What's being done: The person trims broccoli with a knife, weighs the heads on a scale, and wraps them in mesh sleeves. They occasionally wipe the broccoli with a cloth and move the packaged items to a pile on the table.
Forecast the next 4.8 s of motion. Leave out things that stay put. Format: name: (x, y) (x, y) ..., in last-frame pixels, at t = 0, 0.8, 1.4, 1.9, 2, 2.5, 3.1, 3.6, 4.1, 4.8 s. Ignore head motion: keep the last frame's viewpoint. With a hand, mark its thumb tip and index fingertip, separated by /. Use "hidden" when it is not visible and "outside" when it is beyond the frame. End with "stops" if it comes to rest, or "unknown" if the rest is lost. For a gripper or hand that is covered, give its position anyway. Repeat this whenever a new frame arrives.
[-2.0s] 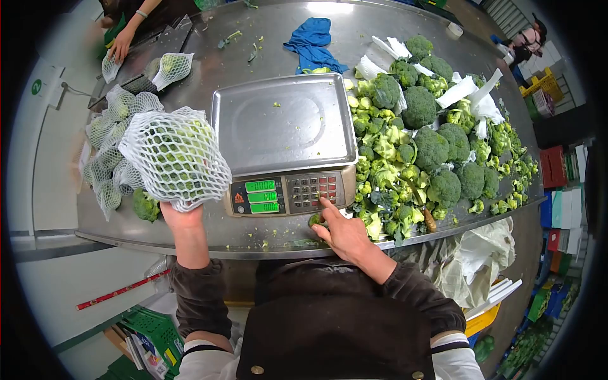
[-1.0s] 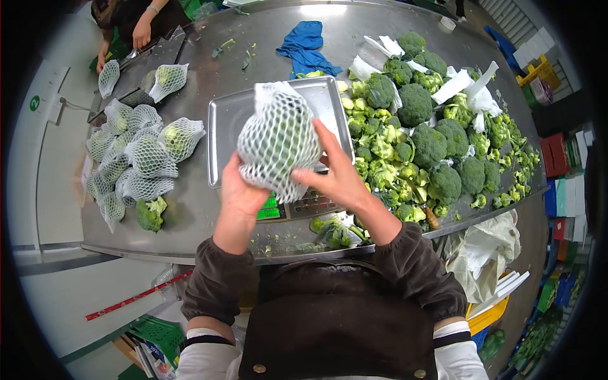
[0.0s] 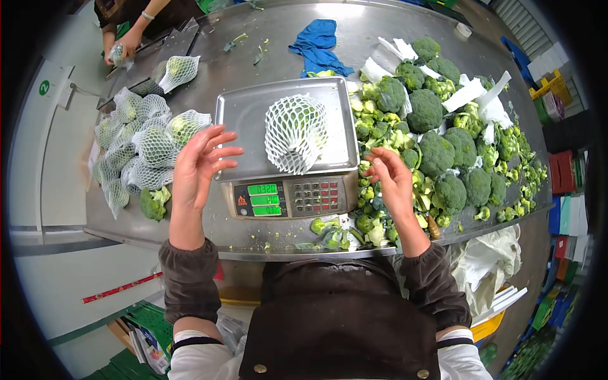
mesh-wrapped broccoli: (295, 134) (204, 85) (183, 90) stops
broccoli head: (449, 192) (449, 192) (448, 192) (296, 137) (281, 139) (287, 141) stops
white foam mesh sleeve: (464, 95) (464, 95) (464, 95) (464, 95) (464, 95) (457, 103) (385, 202) (251, 217) (270, 216) (289, 232)
left hand: (203, 135)/(222, 129) (179, 82)/(192, 81) (182, 105)/(173, 97) (234, 140)/(219, 119) (241, 151)/(226, 128) (197, 219)/(185, 204) (384, 205)/(380, 178) (234, 199)/(245, 191) (259, 197)/(266, 189) (272, 204)/(286, 216)
right hand: (377, 160)/(372, 151) (411, 196)/(409, 190) (447, 204)/(467, 183) (315, 149)/(296, 113) (298, 148)/(275, 121) (465, 111)/(456, 95) (402, 187)/(402, 177) (439, 217)/(441, 211) (462, 244)/(463, 239) (463, 226)/(467, 220)

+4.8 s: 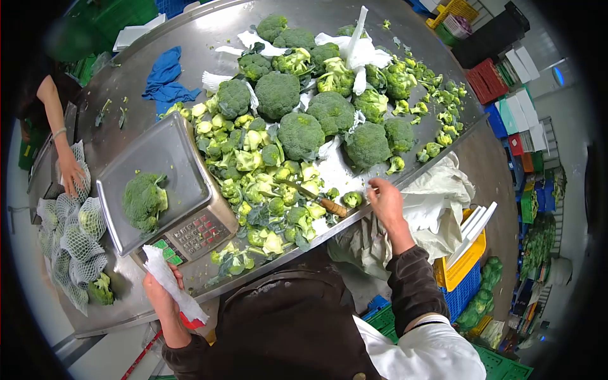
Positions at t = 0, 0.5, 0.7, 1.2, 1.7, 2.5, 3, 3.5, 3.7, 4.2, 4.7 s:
broccoli head: (145, 200) (145, 200) (145, 200) (145, 200) (145, 200) (136, 207) (131, 214) (135, 209) (140, 208) (137, 214) (143, 215)
white foam mesh sleeve: (173, 283) (187, 280) (220, 277) (261, 257) (219, 289) (138, 241) (135, 245) (140, 239) (142, 239) (143, 244) (135, 242)
small broccoli floret: (395, 164) (389, 171) (354, 189) (250, 223) (229, 262) (165, 188) (142, 204) (150, 195) (153, 192) (138, 202) (146, 192)
left hand: (150, 265)/(169, 268) (160, 251)/(187, 257) (214, 250)/(222, 241) (255, 240)/(255, 228) (231, 269)/(229, 261) (130, 213)/(122, 202) (127, 228)/(118, 204) (138, 221)/(121, 201) (139, 219)/(123, 199) (140, 227)/(122, 202) (143, 225)/(127, 197)
right hand: (370, 192)/(372, 184) (393, 175)/(399, 163) (357, 196)/(352, 174) (261, 237)/(253, 203) (250, 265)/(220, 255) (164, 186)/(168, 177) (142, 209)/(146, 191) (136, 199)/(133, 173) (152, 191)/(153, 172) (129, 186)/(127, 178) (122, 177)/(122, 181)

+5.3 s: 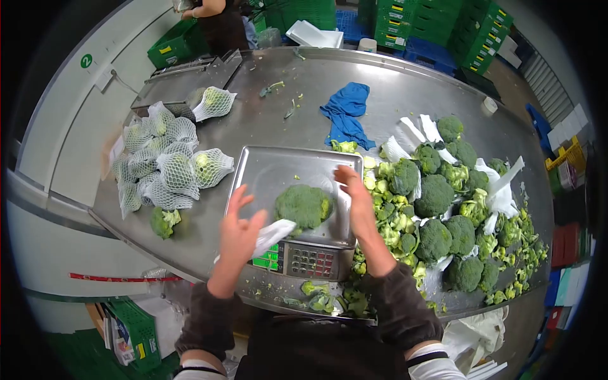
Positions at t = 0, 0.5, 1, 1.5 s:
white foam mesh sleeve: (267, 237) (331, 280) (363, 313) (341, 268)
left hand: (271, 217)/(254, 192) (329, 281)/(324, 273) (365, 263)/(365, 245) (272, 232)/(279, 238)
right hand: (349, 180)/(340, 169) (343, 272)/(349, 246) (365, 256)/(364, 240) (336, 256)/(320, 248)

